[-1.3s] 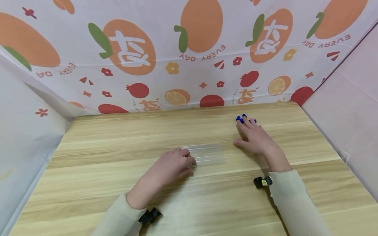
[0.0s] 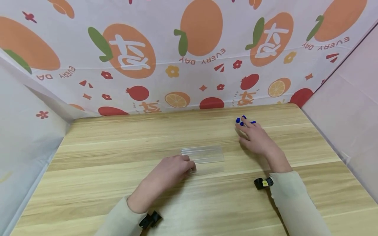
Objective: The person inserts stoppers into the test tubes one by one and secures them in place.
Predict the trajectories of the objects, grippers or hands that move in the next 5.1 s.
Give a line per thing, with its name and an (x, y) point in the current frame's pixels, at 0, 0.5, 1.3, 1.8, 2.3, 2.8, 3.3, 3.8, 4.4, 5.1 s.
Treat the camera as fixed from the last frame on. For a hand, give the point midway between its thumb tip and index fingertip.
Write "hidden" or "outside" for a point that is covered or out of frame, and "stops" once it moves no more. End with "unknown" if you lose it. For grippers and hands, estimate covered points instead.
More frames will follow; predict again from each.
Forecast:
clear test tube: (204, 170) (204, 172) (206, 173) (204, 162) (194, 145) (193, 151) (198, 157) (201, 160) stops
blue stopper: (242, 124) (239, 129) (236, 137) (236, 132) (234, 122) (228, 124) (224, 125) (220, 127) (213, 132) (212, 134)
left hand: (180, 173) (180, 175) (184, 174) (181, 164) (175, 152) (185, 155) (193, 156) (197, 160) stops
right hand: (228, 131) (229, 135) (222, 138) (224, 132) (222, 122) (219, 120) (216, 122) (211, 124) (205, 130) (204, 131)

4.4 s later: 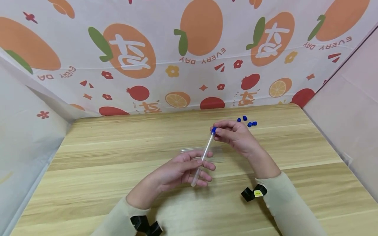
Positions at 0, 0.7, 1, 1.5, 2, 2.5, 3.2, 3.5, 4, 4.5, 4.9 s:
clear test tube: (203, 159) (201, 161) (200, 161) (199, 161) (198, 161) (198, 163) (198, 164) (198, 165) stops
blue stopper: (214, 130) (213, 133) (212, 133) (210, 133) (208, 133) (209, 135) (209, 137) stops
right hand: (206, 128) (204, 130) (203, 131) (202, 132) (200, 133) (200, 135) (202, 138) stops

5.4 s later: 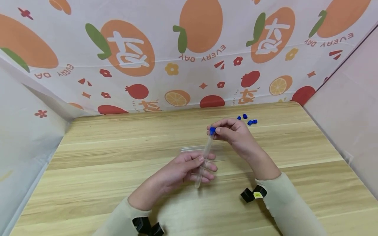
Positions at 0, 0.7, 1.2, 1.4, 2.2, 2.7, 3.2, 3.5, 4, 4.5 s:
clear test tube: (204, 160) (202, 162) (205, 160) (202, 160) (203, 140) (197, 130) (195, 125) (190, 128) (179, 129) (175, 130)
blue stopper: (213, 131) (212, 134) (214, 130) (211, 132) (224, 120) (222, 122) (203, 112) (193, 107) (178, 111) (174, 113)
left hand: (200, 157) (200, 162) (202, 159) (200, 160) (187, 146) (173, 134) (178, 132) (178, 130) (168, 128) (163, 127)
right hand: (205, 128) (203, 131) (206, 127) (203, 130) (211, 119) (211, 120) (199, 106) (185, 108) (171, 121) (167, 122)

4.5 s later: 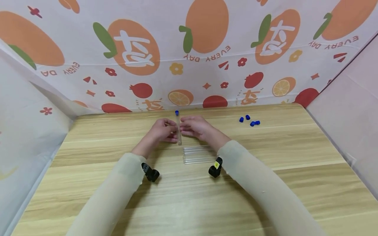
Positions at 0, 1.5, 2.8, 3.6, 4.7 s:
clear test tube: (203, 162) (203, 162) (209, 165) (210, 163) (207, 152)
blue stopper: (242, 120) hidden hidden (231, 120) (221, 126)
left hand: (166, 126) (194, 155) (195, 168) (196, 164) (198, 153)
right hand: (170, 122) (225, 115) (231, 123) (218, 121) (212, 123)

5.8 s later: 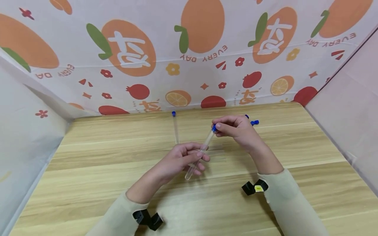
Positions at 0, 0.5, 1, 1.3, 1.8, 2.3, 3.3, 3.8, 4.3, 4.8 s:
blue stopper: (214, 128) (213, 130) (212, 133) (212, 132) (211, 133) (209, 136) (211, 132) (210, 134) (210, 133) (206, 132)
right hand: (205, 125) (204, 127) (203, 130) (203, 129) (201, 129) (199, 133) (202, 128) (200, 130) (200, 129) (196, 127)

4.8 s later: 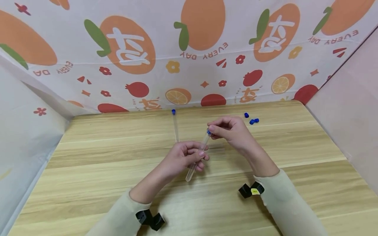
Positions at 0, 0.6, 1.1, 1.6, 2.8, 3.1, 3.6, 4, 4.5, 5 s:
clear test tube: (198, 156) (198, 153) (198, 153) (196, 152) (201, 149) (199, 146) (193, 141) (192, 136) (190, 131) (190, 128)
blue stopper: (209, 132) (213, 131) (212, 132) (211, 128) (208, 121) (204, 120) (195, 116) (192, 112) (188, 108) (189, 108)
left hand: (197, 152) (195, 151) (195, 150) (193, 148) (191, 143) (188, 143) (183, 137) (180, 132) (178, 126) (181, 121)
right hand: (199, 127) (202, 126) (202, 126) (203, 127) (197, 125) (196, 125) (187, 127) (185, 123) (182, 120) (181, 117)

